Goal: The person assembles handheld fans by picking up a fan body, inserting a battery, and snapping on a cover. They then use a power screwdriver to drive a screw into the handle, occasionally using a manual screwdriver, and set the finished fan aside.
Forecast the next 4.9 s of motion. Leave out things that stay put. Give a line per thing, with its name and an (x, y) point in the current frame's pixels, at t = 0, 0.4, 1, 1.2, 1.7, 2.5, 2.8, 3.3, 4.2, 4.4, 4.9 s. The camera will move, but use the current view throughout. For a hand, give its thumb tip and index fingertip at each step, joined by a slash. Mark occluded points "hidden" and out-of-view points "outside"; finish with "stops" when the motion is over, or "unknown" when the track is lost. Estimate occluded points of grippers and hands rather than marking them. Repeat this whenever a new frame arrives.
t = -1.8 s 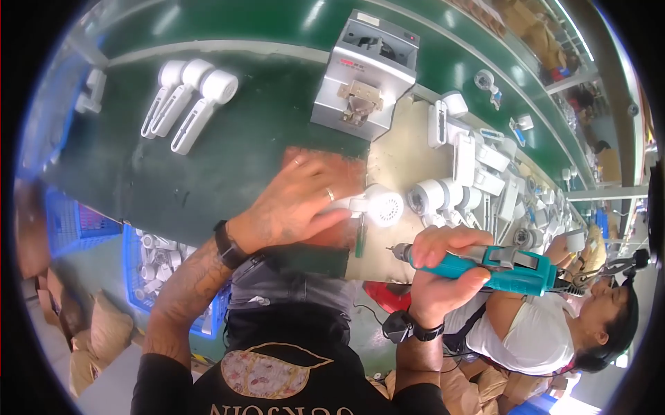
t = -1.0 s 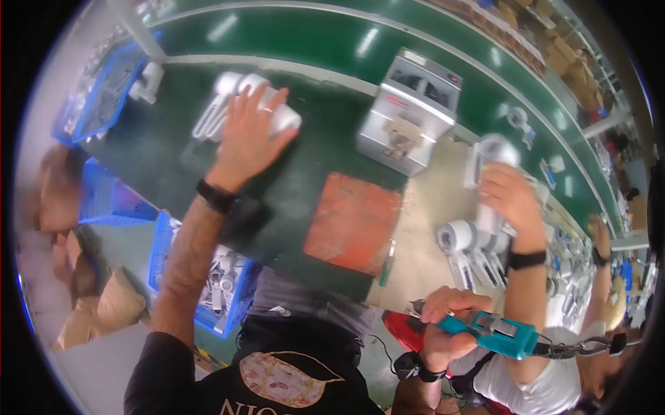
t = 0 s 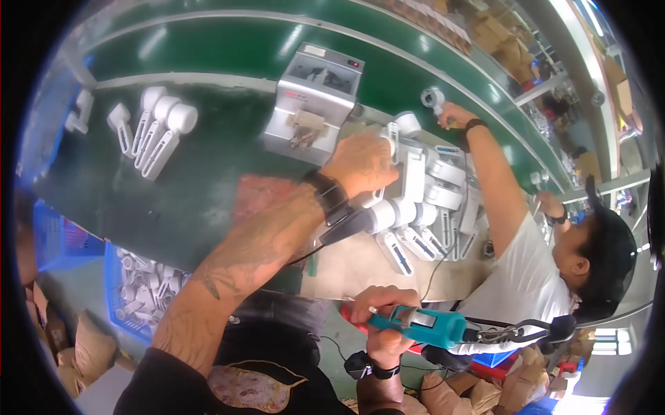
teal power screwdriver: (421, 325) (424, 300) (420, 182) (394, 108) (355, 95) (373, 172) (373, 163) (357, 89) (384, 189) (379, 191) (374, 189)
white handheld fan: (382, 178) (334, 209) (326, 216) (322, 218) (313, 216) (316, 217) (319, 214) (310, 213) (320, 212) (317, 213) (307, 216)
left hand: (397, 171)/(375, 160) (315, 220)/(321, 199) (310, 218)/(312, 194) (309, 225)/(312, 199) (307, 226)/(312, 198) (309, 227)/(313, 196) (308, 221)/(309, 192) (308, 221)/(311, 195) (300, 216)/(310, 192) (300, 218)/(309, 194) (301, 226)/(313, 202)
right hand: (386, 346)/(376, 294) (395, 315)/(382, 269) (413, 176)/(376, 147) (371, 92)/(352, 93) (332, 87)/(322, 94) (344, 164)/(340, 159) (342, 154)/(336, 160) (331, 79)/(321, 86) (358, 192)/(349, 170) (349, 192)/(344, 176) (337, 195)/(332, 185)

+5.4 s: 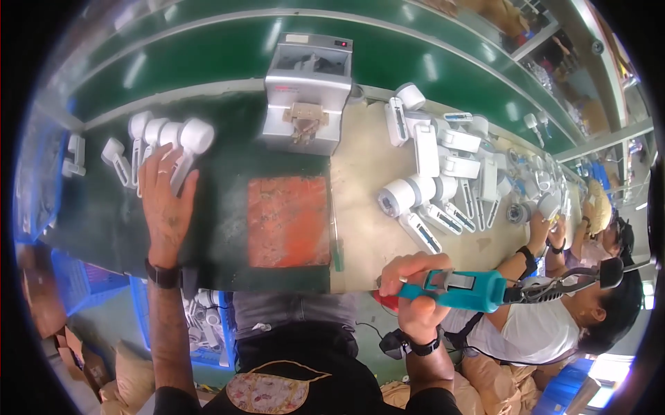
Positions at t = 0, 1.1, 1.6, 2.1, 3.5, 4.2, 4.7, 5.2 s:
teal power screwdriver: (457, 289) (456, 289) (435, 280) (438, 261) (391, 207) (407, 160) (352, 73) (387, 144)
white handheld fan: (187, 154) (169, 152) stops
white handheld fan: (426, 150) (342, 191) (329, 211) (341, 223) (337, 231) (332, 212) (318, 209) (327, 207)
left hand: (193, 169)/(184, 152) (329, 212)/(332, 193) (315, 230)/(318, 206) (330, 238)/(327, 211) (328, 242)/(314, 229) (320, 220)/(315, 199) (323, 221)/(322, 189) (320, 220)/(318, 188)
right hand: (433, 311)/(409, 267) (426, 315)/(406, 267) (404, 303)/(387, 260) (431, 289)/(396, 235) (374, 221)/(351, 170) (399, 153)/(358, 119) (322, 66)/(312, 78) (353, 137)/(342, 130)

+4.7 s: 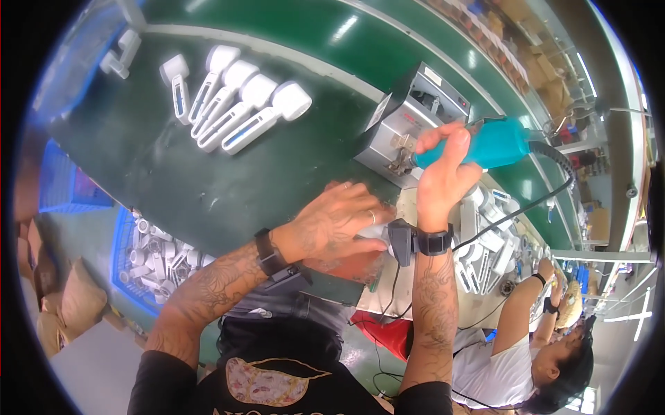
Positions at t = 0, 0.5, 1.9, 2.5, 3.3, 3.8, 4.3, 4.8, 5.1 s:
teal power screwdriver: (476, 146) (488, 221) (475, 147) (478, 244) (464, 248) (486, 331) (499, 344) (487, 355) (484, 335)
white handheld fan: (378, 232) (388, 235) (377, 234) (383, 231) (380, 244) (288, 129) (243, 87) (236, 105) (236, 105)
white handheld fan: hidden hidden hidden hidden (456, 205) (456, 205) (456, 205) (461, 198) (436, 233)
left hand: (380, 245)/(391, 218) (379, 244)/(388, 215) (381, 246)/(384, 221) (373, 235)/(385, 217) (370, 247)/(388, 229) (290, 147)/(296, 118) (335, 124)/(334, 97) (452, 206)/(450, 190) (416, 238)/(425, 221)
right hand: (459, 127)/(437, 126) (474, 210)/(449, 187) (457, 129)/(436, 128) (464, 238)/(441, 211) (458, 253)/(432, 233) (477, 345)/(450, 308) (475, 359)/(453, 324) (457, 369)/(441, 329) (457, 348)/(438, 310)

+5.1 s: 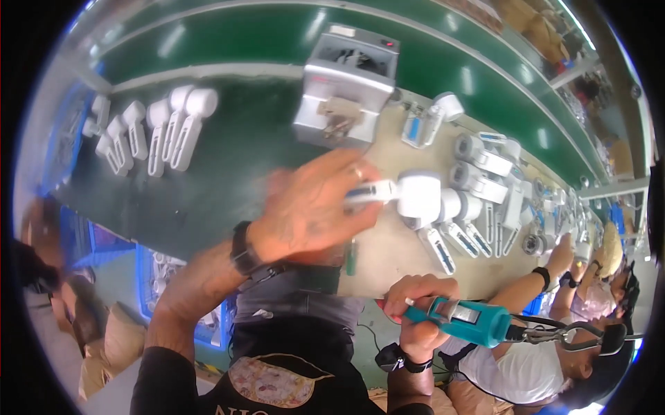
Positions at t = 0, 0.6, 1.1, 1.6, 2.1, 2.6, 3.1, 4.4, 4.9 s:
teal power screwdriver: (462, 320) (404, 277) (428, 262) (377, 114) stops
white handheld fan: (395, 193) (345, 218) (334, 214) (321, 246) stops
white fan handle cover: hidden hidden hidden (334, 274) (334, 271) (380, 286) (360, 288) (348, 275) (337, 271)
left hand: (373, 204)/(376, 182) (325, 225)/(325, 215) (317, 234)/(317, 211) (308, 260)/(336, 254) (302, 242)/(341, 237) (305, 241)/(339, 232) (307, 243)/(340, 232) (318, 250)/(343, 238) (315, 248)/(344, 235)
right hand: (428, 339)/(415, 288) (387, 296)/(379, 249) (390, 261)/(431, 211) (325, 287)/(338, 246) (326, 280)/(338, 240) (344, 290)/(374, 263) (345, 273)/(352, 267) (338, 282)/(356, 252) (332, 276)/(345, 253)

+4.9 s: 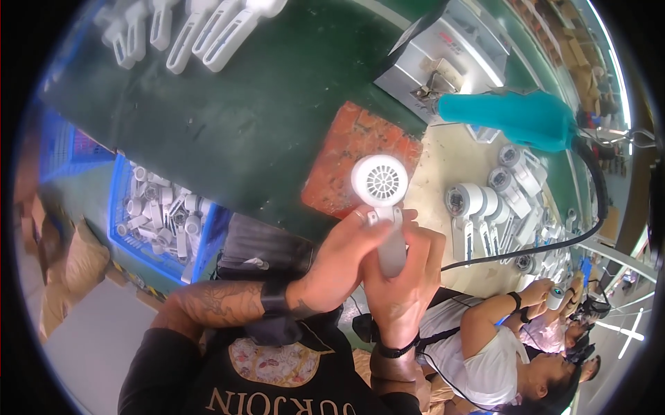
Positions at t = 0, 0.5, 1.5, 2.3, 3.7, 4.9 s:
teal power screwdriver: (509, 115) (509, 115) (519, 159) (555, 122) (527, 175) (547, 155)
white handheld fan: (386, 211) (353, 177) (391, 160) (413, 182) (410, 180) (414, 176)
left hand: (379, 214)/(404, 206) (368, 193)/(383, 162) (379, 173)/(395, 143) (398, 190)/(415, 160) (399, 190)/(411, 162) (396, 178)/(414, 152)
right hand: (377, 246)/(405, 227) (355, 260)/(363, 254) (502, 161)/(526, 135) (566, 106)/(521, 81) (520, 164)/(483, 143) (549, 128)/(505, 107)

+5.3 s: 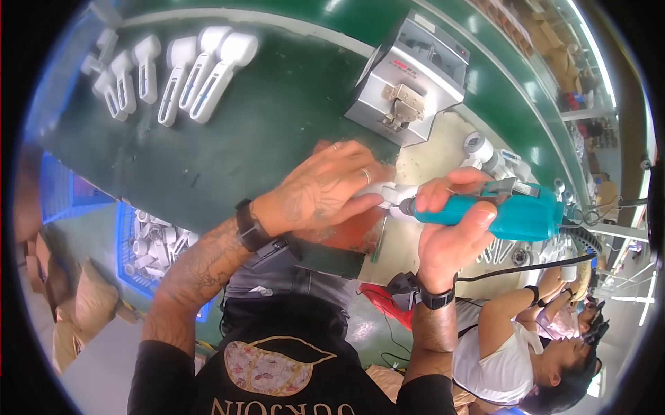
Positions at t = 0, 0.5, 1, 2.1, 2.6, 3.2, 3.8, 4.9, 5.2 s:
teal power screwdriver: (492, 212) (484, 204) (497, 325) (495, 331) (525, 273) (486, 92) (500, 182) (503, 153) (481, 98)
white handheld fan: (388, 195) (384, 190) (310, 128) (237, 77) stops
white handheld fan: hidden hidden (465, 238) (466, 223) (418, 214) (373, 196) (386, 196) (387, 197) (370, 201)
left hand: (373, 200)/(388, 174) (370, 199)/(390, 173) (295, 156)/(294, 130) (422, 230)/(437, 208) (384, 211)/(388, 192) (376, 215)/(382, 189) stops
right hand: (493, 214)/(452, 172) (470, 198)/(443, 182) (486, 352)/(455, 289) (480, 350)/(462, 296) (539, 296)/(496, 235) (475, 66)/(445, 69) (508, 175)/(463, 145) (494, 132)/(458, 117) (470, 72)/(444, 70)

